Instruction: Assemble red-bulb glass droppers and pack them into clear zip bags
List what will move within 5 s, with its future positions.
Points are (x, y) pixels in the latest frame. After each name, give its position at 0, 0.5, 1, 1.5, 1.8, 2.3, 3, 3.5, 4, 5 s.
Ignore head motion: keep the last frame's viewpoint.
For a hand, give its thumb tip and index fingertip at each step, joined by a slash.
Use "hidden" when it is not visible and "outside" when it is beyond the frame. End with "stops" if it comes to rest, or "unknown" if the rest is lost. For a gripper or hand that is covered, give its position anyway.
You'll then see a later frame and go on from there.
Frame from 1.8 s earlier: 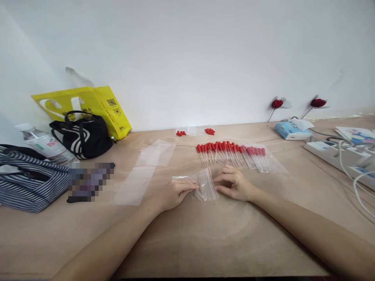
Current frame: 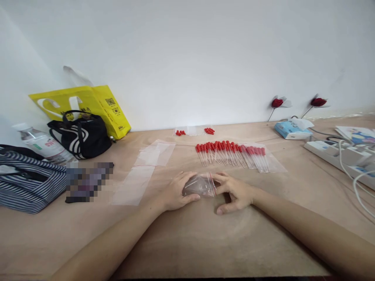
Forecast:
red-bulb glass dropper: hidden hidden hidden (224, 169) (216, 170) (198, 187) (199, 183) stops
red-bulb glass dropper: hidden hidden hidden hidden hidden hidden hidden (211, 148) (213, 151) (203, 179)
right hand: (220, 216)/(205, 199) (216, 144)/(219, 142) (217, 146)/(218, 143) (231, 157)/(230, 153) (220, 167)/(223, 165) (209, 189)/(209, 188) (212, 149)/(212, 146) (209, 142)/(210, 142) (215, 135)/(216, 138) (215, 179)/(214, 175)

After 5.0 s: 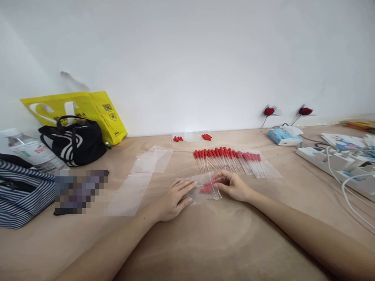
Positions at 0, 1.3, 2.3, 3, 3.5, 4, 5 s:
red-bulb glass dropper: hidden (232, 160) (202, 183) (197, 184) hidden hidden hidden
red-bulb glass dropper: hidden hidden hidden hidden hidden (227, 169) (225, 176)
right hand: (214, 185)/(213, 181) (236, 146)/(235, 149) (209, 184)/(205, 180) (213, 164)/(215, 165) (209, 160)/(208, 153) (223, 169)/(228, 156) (227, 169)/(231, 164)

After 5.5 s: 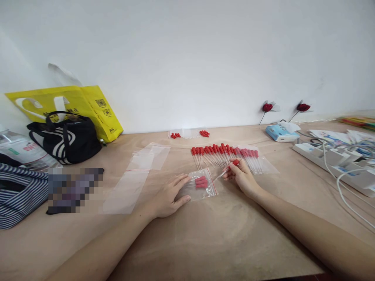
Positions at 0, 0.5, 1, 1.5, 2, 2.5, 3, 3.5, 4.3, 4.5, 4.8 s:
red-bulb glass dropper: (225, 171) (221, 172) (205, 185) (196, 186) (195, 186) (195, 186) (195, 186) (195, 186) hidden hidden hidden
red-bulb glass dropper: hidden hidden hidden hidden hidden (204, 153) (226, 171) (230, 167) (211, 186) (204, 186) (199, 190)
right hand: (228, 163)/(231, 163) (223, 169)/(225, 169) (212, 188)/(213, 185) (208, 183)/(208, 184) (203, 156)/(205, 155) (203, 153)/(205, 144) (224, 165)/(230, 155) (238, 159)/(239, 158) (216, 188)/(209, 186) (214, 188)/(209, 186) (212, 190)/(209, 196)

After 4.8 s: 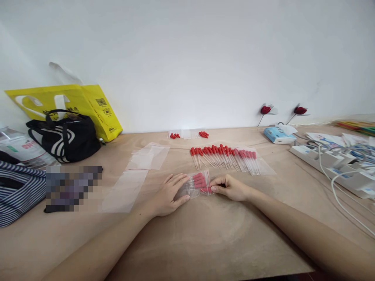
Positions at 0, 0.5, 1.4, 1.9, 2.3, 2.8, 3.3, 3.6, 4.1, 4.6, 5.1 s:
clear zip bag: (193, 184) (193, 185) (217, 179) (254, 163) (257, 161) (254, 164) stops
clear zip bag: (124, 191) (124, 191) (124, 191) (124, 191) (119, 192) (168, 191) (176, 184) stops
red-bulb glass dropper: hidden hidden hidden hidden hidden hidden hidden (203, 160) (223, 166) (215, 173) (213, 172)
left hand: (189, 197)/(191, 178) (188, 197)/(191, 179) (188, 198)/(191, 179) (188, 198)/(190, 179) (161, 173)/(151, 163) (183, 211)/(186, 189) (188, 192)/(189, 179) (189, 198)/(191, 180) (191, 195)/(193, 179) (189, 189)/(193, 180) (189, 189)/(193, 180)
right hand: (210, 189)/(208, 196) (206, 188)/(212, 190) (233, 171)/(239, 169) (254, 150)/(256, 147) (236, 158)/(235, 153) (213, 169)/(215, 169) (200, 158)/(203, 160) (204, 155)/(205, 158) (216, 168)/(219, 159) (215, 167)/(220, 158) (215, 167)/(219, 163)

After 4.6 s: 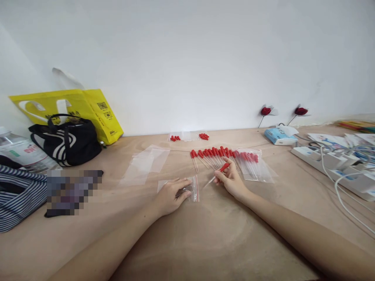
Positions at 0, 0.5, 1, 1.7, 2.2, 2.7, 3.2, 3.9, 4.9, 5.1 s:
clear zip bag: (178, 189) (179, 189) (179, 189) (186, 189) (188, 189) stops
red-bulb glass dropper: (216, 176) (214, 175) (211, 177) (194, 192) (190, 193) (190, 193) (190, 193) (190, 193) hidden hidden
red-bulb glass dropper: hidden hidden hidden hidden hidden (197, 159) (221, 169) (205, 182) (192, 188) (191, 190)
left hand: (189, 192)/(194, 183) (190, 192)/(193, 183) (190, 193)/(193, 183) (189, 198)/(192, 183) (182, 197)/(187, 190) (183, 199)/(188, 187) (184, 198)/(189, 187) (184, 198)/(187, 183) stops
right hand: (216, 170)/(221, 160) (215, 169)/(220, 165) (213, 171)/(217, 167) (201, 193)/(202, 192) (206, 166)/(206, 168) (196, 158)/(198, 151) (218, 167)/(226, 154) (207, 181)/(210, 181) (202, 184)/(202, 184) (203, 185)/(202, 186)

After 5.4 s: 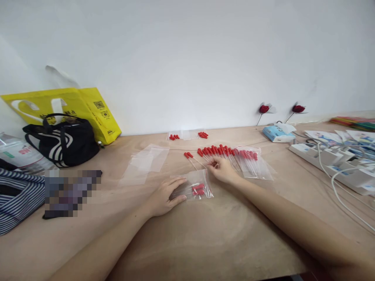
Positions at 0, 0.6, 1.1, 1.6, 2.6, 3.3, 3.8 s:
red-bulb glass dropper: hidden (200, 154) (220, 167) (200, 180) (192, 184) hidden hidden
red-bulb glass dropper: (190, 161) (190, 161) (190, 161) (190, 161) (194, 157) (218, 168) (196, 179)
right hand: (208, 168)/(207, 169) (199, 158)/(202, 145) (221, 162)/(227, 156) (205, 179)/(208, 173) (190, 158)/(190, 152) (219, 163)/(222, 158) (201, 177)/(203, 176)

